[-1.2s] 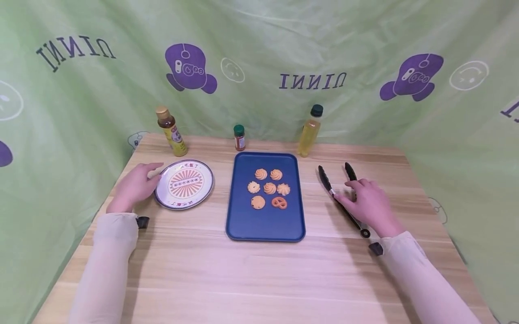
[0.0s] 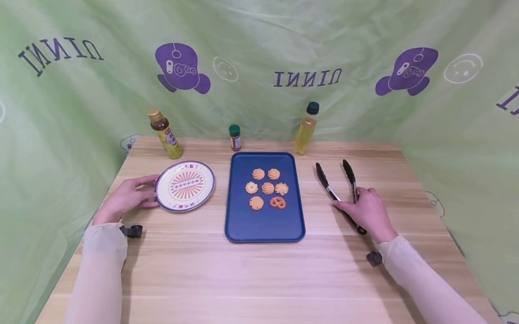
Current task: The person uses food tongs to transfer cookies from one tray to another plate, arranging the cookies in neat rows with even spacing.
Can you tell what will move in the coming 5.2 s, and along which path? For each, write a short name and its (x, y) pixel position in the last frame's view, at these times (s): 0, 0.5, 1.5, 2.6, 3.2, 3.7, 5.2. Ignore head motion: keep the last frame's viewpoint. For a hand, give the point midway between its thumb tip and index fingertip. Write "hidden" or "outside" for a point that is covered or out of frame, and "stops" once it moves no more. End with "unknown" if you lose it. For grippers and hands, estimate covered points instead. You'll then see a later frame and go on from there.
black and steel food tongs: (344, 193) (344, 193) (341, 193) (280, 179) (269, 181) (266, 183) (235, 175)
swirl cookie: (258, 174) (258, 174) (258, 174) (258, 174) (258, 174) (257, 173) (225, 165)
right hand: (346, 199) (349, 200) (354, 197) (304, 183) (294, 185) (293, 186) (259, 175)

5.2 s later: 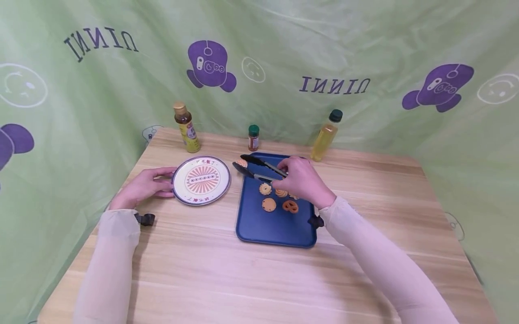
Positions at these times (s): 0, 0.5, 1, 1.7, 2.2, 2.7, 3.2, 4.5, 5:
black and steel food tongs: (265, 173) (232, 171) (215, 174) (214, 176) (233, 172) (274, 176) (303, 186) (315, 188) (315, 188)
swirl cookie: (242, 164) (210, 164) (194, 170) stops
right hand: (275, 177) (241, 177) (222, 180) (222, 182) (241, 178) (285, 184) (315, 193) (325, 198) (326, 197)

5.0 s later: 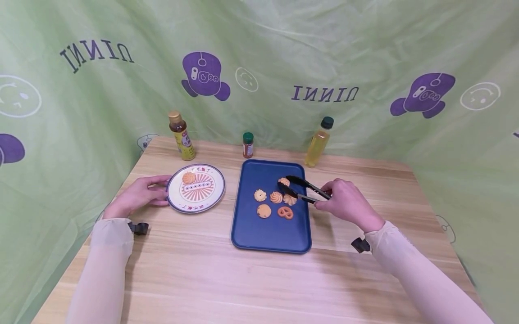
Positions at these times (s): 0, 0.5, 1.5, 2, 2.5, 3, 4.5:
black and steel food tongs: (308, 193) (306, 190) (271, 183) (243, 179) (223, 182) (221, 182) (253, 187)
swirl cookie: (284, 183) (280, 180) (245, 173) (218, 172) (203, 176) stops
right hand: (320, 201) (316, 198) (280, 190) (251, 189) (234, 191) (231, 192) (264, 194)

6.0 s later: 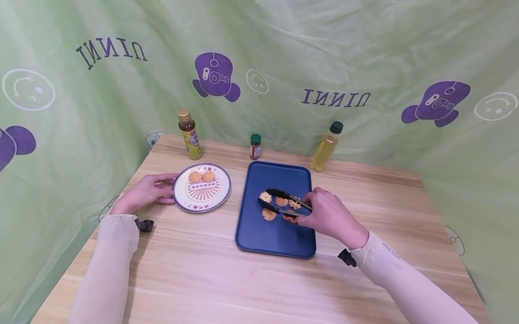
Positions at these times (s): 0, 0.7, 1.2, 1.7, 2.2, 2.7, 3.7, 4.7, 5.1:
black and steel food tongs: (290, 207) (290, 206) (288, 204) (275, 200) (248, 201) (224, 197) (207, 197) (243, 203) (272, 208)
pale flower-shaped cookie: (265, 197) (265, 195) (263, 193) (250, 189) (224, 191) (200, 186) (186, 189) stops
right hand: (302, 214) (302, 212) (300, 210) (286, 207) (257, 207) (232, 203) (216, 207) (253, 211) (283, 218)

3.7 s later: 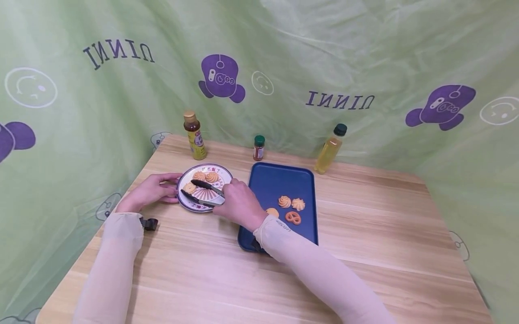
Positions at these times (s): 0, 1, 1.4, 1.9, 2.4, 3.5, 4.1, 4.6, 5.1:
black and steel food tongs: (211, 196) (246, 203) (276, 209) (301, 214) (310, 215) (310, 217) (309, 215) (300, 212) (277, 206)
swirl cookie: (285, 202) (285, 202) (285, 202) (285, 202) (285, 202) (286, 201) (284, 199) (275, 197) (252, 191)
right hand: (219, 207) (256, 212) (286, 218) (313, 224) (322, 226) (323, 227) (321, 225) (311, 221) (289, 214)

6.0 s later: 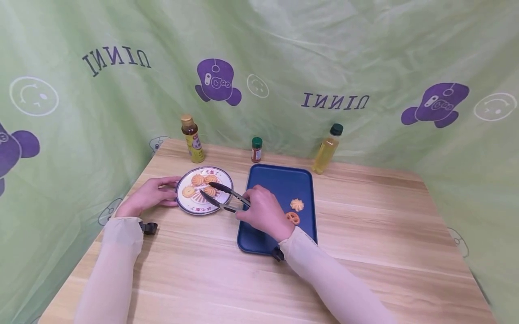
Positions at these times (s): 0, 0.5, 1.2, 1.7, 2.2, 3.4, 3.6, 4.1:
black and steel food tongs: (231, 202) (225, 200) (224, 201) (237, 204) (255, 210) (320, 216) (324, 218) (326, 219)
right hand: (240, 208) (233, 207) (232, 208) (246, 211) (265, 217) (330, 228) (335, 229) (338, 229)

